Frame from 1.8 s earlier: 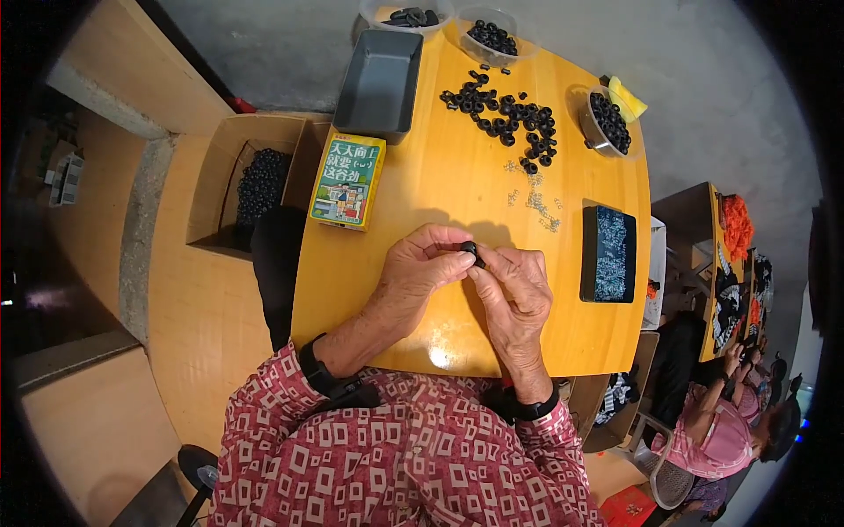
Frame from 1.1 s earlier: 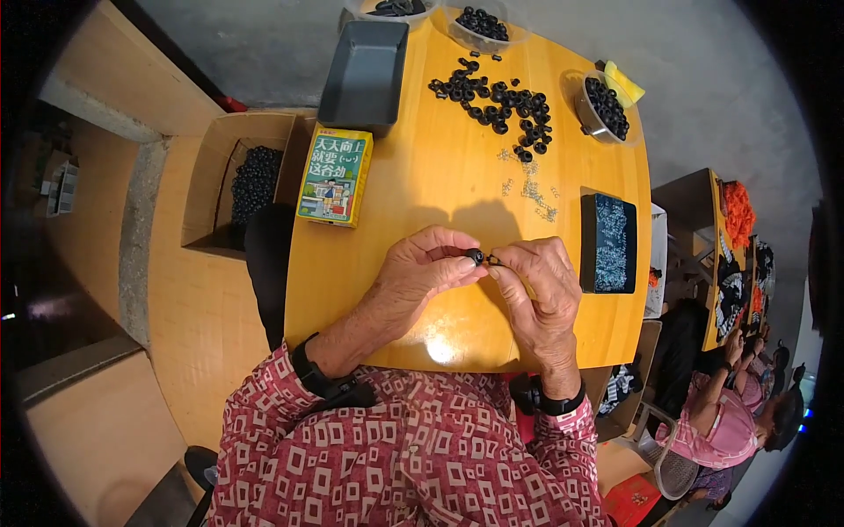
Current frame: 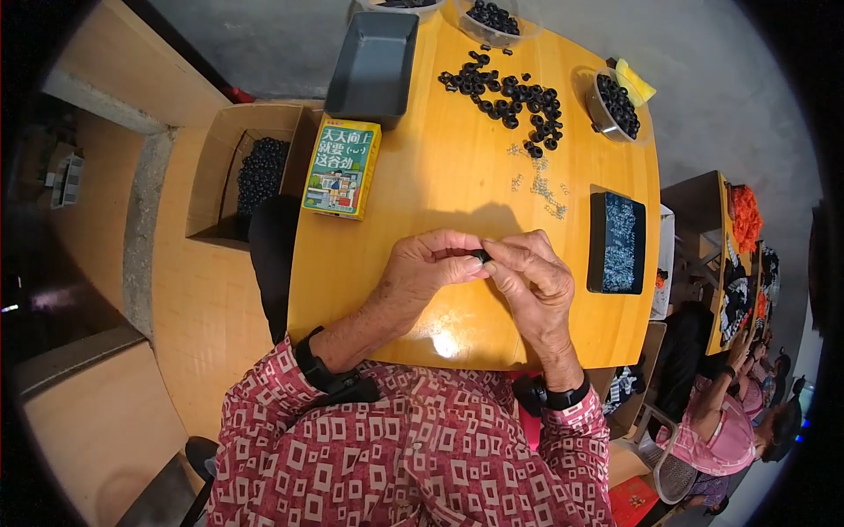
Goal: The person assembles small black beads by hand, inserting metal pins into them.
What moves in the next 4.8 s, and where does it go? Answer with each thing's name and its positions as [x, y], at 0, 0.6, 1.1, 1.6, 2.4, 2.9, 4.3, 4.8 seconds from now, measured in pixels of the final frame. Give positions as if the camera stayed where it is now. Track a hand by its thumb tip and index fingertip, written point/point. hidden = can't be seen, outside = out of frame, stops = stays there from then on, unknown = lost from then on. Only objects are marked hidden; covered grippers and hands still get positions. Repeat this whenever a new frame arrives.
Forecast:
round black bead: [477, 256] [482, 257] [483, 261] [492, 254] [497, 265] [498, 270] [505, 255] [511, 253]
small black bead insert: [487, 257] [489, 259] [489, 265] [488, 265] [499, 274] hidden hidden hidden
left hand: [472, 264]/[481, 247] [475, 265]/[484, 251] [479, 261]/[486, 251] [484, 252]/[494, 256] [487, 267]/[495, 263] [495, 279]/[494, 272] [500, 252]/[505, 252] [502, 250]/[503, 262]
right hand: [487, 271]/[484, 244] [481, 278]/[491, 244] [480, 278]/[491, 239] [490, 269]/[507, 240] [493, 278]/[512, 253] [501, 283]/[514, 272] [500, 261]/[518, 253] [505, 258]/[525, 253]

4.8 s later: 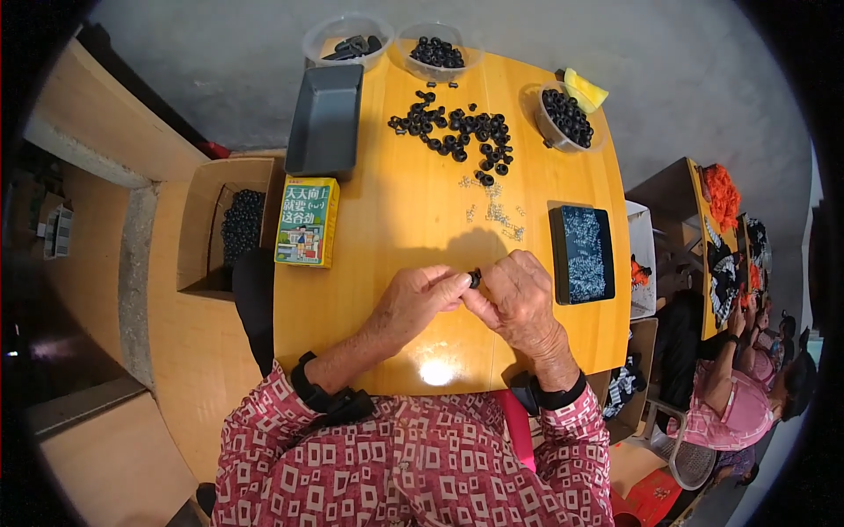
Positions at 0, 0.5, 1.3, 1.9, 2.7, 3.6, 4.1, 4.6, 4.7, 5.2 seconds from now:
round black bead: [473, 278] [474, 279] [473, 281] [432, 272] [434, 273] [456, 291] [456, 291] [444, 286] stops
left hand: [464, 277]/[469, 287] [466, 285]/[471, 279] [466, 278]/[475, 274] [428, 275]/[433, 268] [430, 280]/[435, 268] [449, 302]/[455, 288] [445, 298]/[456, 288] [437, 294]/[448, 284] [434, 292]/[443, 283] [435, 288]/[441, 278]
right hand: [468, 284]/[485, 276] [470, 292]/[488, 282] [478, 302]/[489, 258] [568, 285]/[574, 273] [566, 200]/[569, 193] [470, 303]/[473, 289] [474, 308]/[477, 288] [472, 294]/[468, 270] [515, 229]/[515, 214] [492, 174]/[494, 162]

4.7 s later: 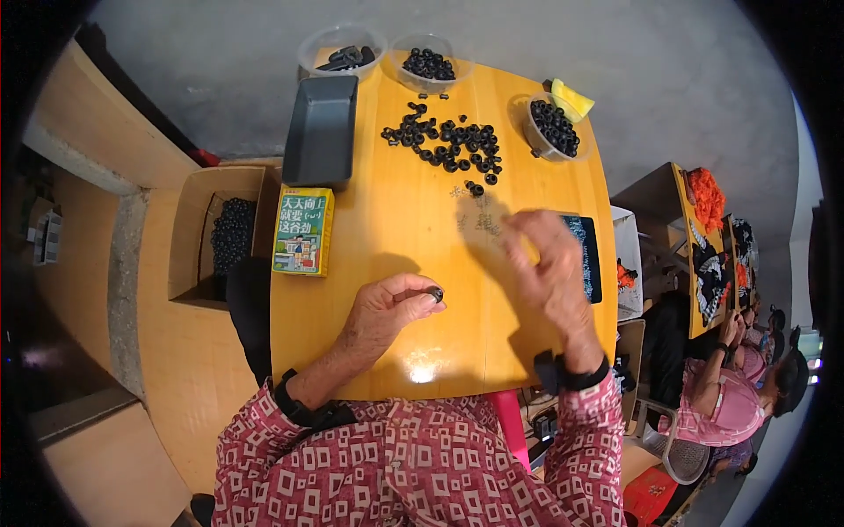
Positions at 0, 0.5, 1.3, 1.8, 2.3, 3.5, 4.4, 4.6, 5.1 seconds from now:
round black bead: [434, 294] [436, 290] [411, 283] [444, 291] [443, 292] [431, 277] [435, 273] [435, 268] [431, 265]
small black bead insert: [470, 184] [474, 184] [448, 276] [466, 293] [469, 291] [452, 282] [447, 284] [440, 285] [450, 281]
left hand: [431, 301]/[438, 293] [430, 297]/[436, 287] [407, 287]/[410, 278] [437, 302]/[444, 286] [438, 304]/[448, 288] [425, 282]/[434, 273] [427, 284]/[436, 270] [429, 281]/[434, 264] [427, 277]/[428, 258]
right hand: [508, 241]/[508, 226] [485, 187]/[487, 175] [451, 285]/[454, 273] [466, 305]/[469, 286] [467, 302]/[473, 285] [457, 292]/[462, 280] [454, 292]/[459, 279] [447, 291]/[450, 279] [443, 290]/[448, 277]

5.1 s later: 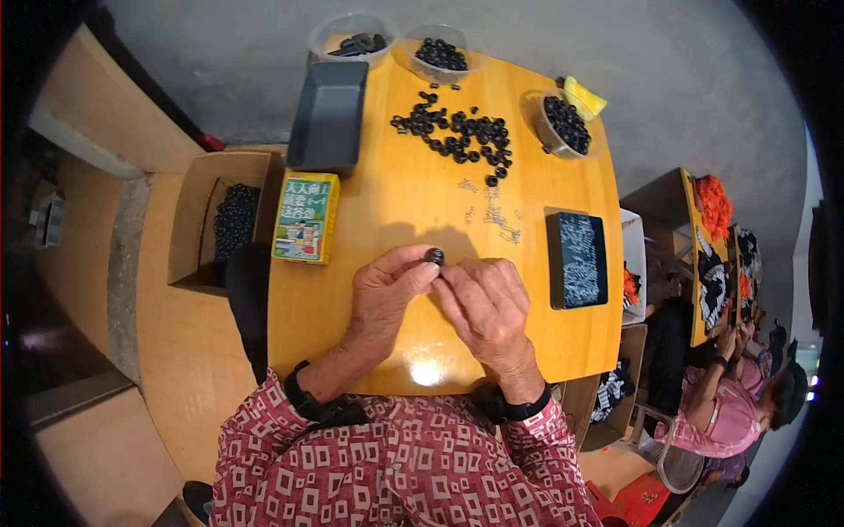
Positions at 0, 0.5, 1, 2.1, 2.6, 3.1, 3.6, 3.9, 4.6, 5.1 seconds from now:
round black bead: [434, 257] [444, 267] [453, 278] [454, 284] stops
left hand: [429, 270]/[431, 250] [435, 278]/[443, 262] [447, 287]/[456, 273] [447, 286]/[459, 283] [453, 284]/[458, 281] [451, 290]/[456, 280] [448, 283]/[455, 276] [450, 283]/[458, 279] [451, 291]/[459, 281] [454, 288]/[459, 283]
right hand: [446, 283]/[451, 269] [469, 279]/[475, 264] [477, 283]/[478, 266] [454, 297]/[461, 273] [458, 293]/[468, 272] [470, 294]/[467, 278] [453, 295]/[464, 268] [452, 297]/[463, 272] [464, 295]/[469, 279] [453, 305]/[463, 272]

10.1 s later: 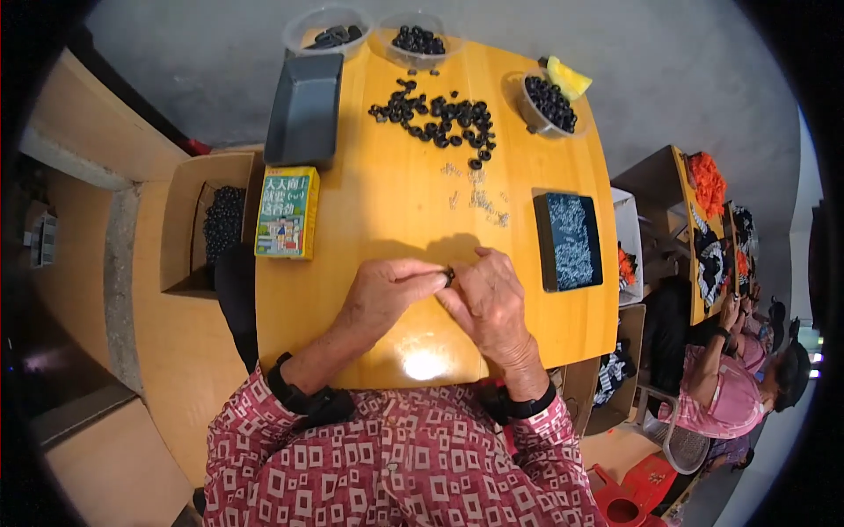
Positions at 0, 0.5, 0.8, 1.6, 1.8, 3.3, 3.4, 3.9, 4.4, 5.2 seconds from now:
round black bead: [447, 277] [451, 280] [450, 283] [448, 279] [450, 279] [436, 290] [427, 293] hidden hidden hidden
left hand: [436, 277]/[438, 274] [439, 281]/[440, 276] [440, 285]/[441, 280] [442, 284]/[441, 276] [443, 284]/[442, 278] [430, 298]/[437, 273] [422, 303]/[426, 271] [192, 250]/[184, 232] [246, 316]/[253, 292] [336, 347]/[346, 330]
right hand: [441, 287]/[456, 272] [443, 289]/[458, 271] [445, 289]/[459, 273] [445, 288]/[459, 275] [444, 288]/[459, 272] [425, 297]/[437, 278] [414, 303]/[425, 281] [401, 307]/[390, 287] [412, 318]/[408, 307] [472, 290]/[474, 279]

